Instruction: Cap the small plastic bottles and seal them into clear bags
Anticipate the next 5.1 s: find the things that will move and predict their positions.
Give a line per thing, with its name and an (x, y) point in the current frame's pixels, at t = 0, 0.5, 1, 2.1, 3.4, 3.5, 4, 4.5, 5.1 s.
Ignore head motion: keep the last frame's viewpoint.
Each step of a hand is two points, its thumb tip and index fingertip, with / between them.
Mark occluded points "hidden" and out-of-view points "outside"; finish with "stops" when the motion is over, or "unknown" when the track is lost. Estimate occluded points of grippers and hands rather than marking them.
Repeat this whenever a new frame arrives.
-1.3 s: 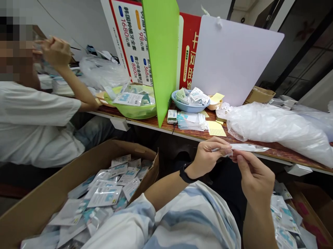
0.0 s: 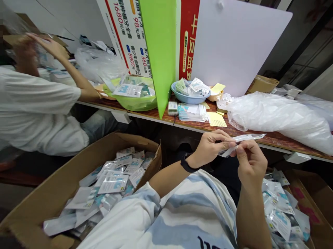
clear bag with printed card: (241, 141) (236, 140) (231, 143) (230, 151) (223, 155) (222, 154) (216, 143) (211, 140) (208, 135)
left hand: (240, 145)/(236, 146) (230, 129)/(225, 133) (234, 130)/(228, 135) (235, 144)/(233, 142) (220, 146)/(222, 147) (216, 145)/(221, 145) (213, 136)/(213, 134) (206, 133)/(207, 133) (195, 129)/(200, 131)
right hand: (238, 146)/(237, 152) (237, 145)/(237, 150) (235, 137)/(234, 138) (231, 138)/(233, 143) (219, 168)/(215, 156) (215, 172)/(215, 156) (211, 158)/(216, 164) (209, 155)/(215, 160) (208, 153)/(212, 152)

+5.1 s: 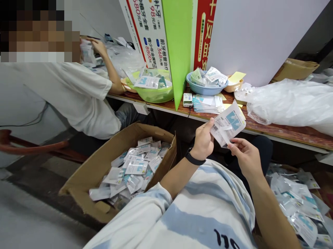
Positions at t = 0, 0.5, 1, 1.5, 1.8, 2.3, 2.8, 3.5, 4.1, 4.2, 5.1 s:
clear bag with printed card: (228, 124) (227, 123) (228, 125) (230, 134) (231, 132) (238, 119) (238, 121) (237, 124) (246, 132) (247, 130) (204, 109)
left hand: (214, 118)/(219, 120) (211, 119)/(216, 122) (212, 119)/(216, 124) (217, 121)/(219, 126) (220, 112)/(220, 121) (223, 101)/(230, 106) (229, 110)/(228, 110) (233, 110)/(231, 112) (250, 118)/(246, 118) (250, 115)/(246, 116) (203, 100)/(203, 107)
right hand: (227, 143)/(230, 142) (229, 138)/(229, 141) (230, 140)/(236, 138) (226, 147)/(222, 146) (221, 145)/(217, 147) (227, 133)/(223, 129) (229, 139)/(229, 133) (248, 141)/(245, 138) (235, 149)/(237, 136) (241, 148)/(236, 141) (243, 71)/(240, 73)

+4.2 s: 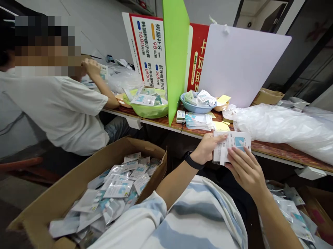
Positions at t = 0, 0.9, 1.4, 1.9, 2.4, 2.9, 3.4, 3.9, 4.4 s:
clear bag with printed card: (232, 147) (196, 126) (197, 117) (209, 111) (230, 100) (238, 104) (231, 118) (245, 154) (239, 153)
left hand: (232, 134)/(230, 134) (195, 118)/(195, 125) (195, 111)/(195, 117) (207, 106)/(208, 105) (222, 92)/(224, 92) (215, 100)/(220, 98) (227, 124)/(237, 118) (259, 142)/(252, 142) (244, 141)/(246, 138)
right hand: (228, 163)/(223, 156) (229, 96)/(226, 97) (222, 95)/(224, 92) (278, 79)/(285, 70) (267, 94)/(266, 93) (238, 120)/(233, 120) (248, 125)/(239, 129) (254, 139)/(251, 138) (245, 138)/(246, 141)

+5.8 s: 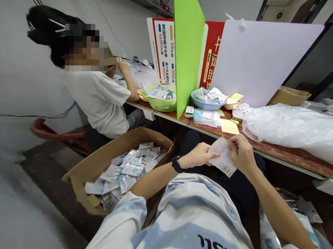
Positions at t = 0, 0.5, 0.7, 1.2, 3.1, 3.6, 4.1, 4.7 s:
clear bag with printed card: (223, 156) (219, 164) (217, 163) (210, 152) hidden hidden hidden hidden
left hand: (224, 156)/(217, 159) (215, 161)/(210, 167) (214, 160)/(204, 169) (208, 151)/(208, 155) unknown
right hand: (232, 141)/(229, 144) (224, 149)/(223, 153) (220, 148)/(219, 153) (214, 142)/(213, 145) (240, 102)/(243, 103) (238, 105)/(241, 103) (240, 98)/(241, 97) (235, 111)/(236, 105)

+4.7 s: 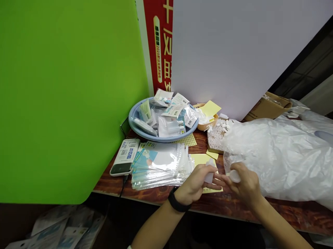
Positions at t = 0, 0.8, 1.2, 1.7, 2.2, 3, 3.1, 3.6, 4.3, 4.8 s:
small translucent plastic bottle: (210, 172) (182, 155) (175, 154) (179, 155) (190, 164) (194, 177) (195, 178) (194, 177) (205, 181) (209, 179)
small translucent plastic bottle: (234, 176) (192, 153) (185, 152) (187, 152) (193, 160) hidden hidden hidden hidden hidden
left hand: (220, 170)/(220, 174) (198, 158)/(194, 149) (189, 157)/(186, 147) (188, 159)/(189, 150) (190, 167)/(194, 160) (194, 176)/(197, 175) (196, 176)/(196, 177) (194, 179)/(197, 176) (203, 181)/(205, 180) (207, 176)/(210, 178)
right hand: (221, 175)/(223, 165) (209, 141)/(207, 141) (212, 138)/(211, 137) (209, 145)/(208, 144) (204, 164)/(200, 162) (204, 176)/(205, 173) (203, 177)/(205, 175) (208, 173)/(208, 171) (209, 180)/(210, 176) (214, 178)/(214, 180)

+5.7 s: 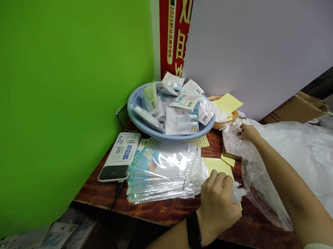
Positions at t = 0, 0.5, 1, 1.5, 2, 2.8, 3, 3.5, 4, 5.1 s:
small translucent plastic bottle: (237, 195) (237, 191) (236, 191) (211, 176) (214, 181) (222, 201) (217, 203) (222, 232) (212, 205) hidden
small translucent plastic bottle: hidden hidden hidden (216, 171) (220, 176) (220, 189) (220, 192) (223, 211) (212, 193) (218, 213)
small white bottle cap: hidden (249, 128) (246, 126) (237, 173) (230, 184) (236, 204) (233, 216) (233, 239) (219, 206) hidden
small white bottle cap: hidden hidden hidden (248, 179) (238, 188) (235, 200) (234, 203) (232, 210) (259, 242) (232, 226)
left hand: (225, 198)/(234, 193) (225, 195)/(232, 193) (225, 196)/(232, 192) (210, 180)/(215, 179) (215, 185)/(219, 184) (223, 203)/(226, 202) (224, 212)/(222, 212) (223, 223)/(224, 206) (205, 199)/(209, 197) (215, 207)/(214, 202)
right hand: (239, 132)/(239, 129) (248, 127)/(249, 124) (246, 124)/(246, 122) (237, 175)/(236, 170) (230, 185)/(227, 184) (241, 201)/(233, 208) (229, 216)/(228, 208) (239, 220)/(236, 221) (249, 238)/(250, 225) (236, 235)/(233, 229)

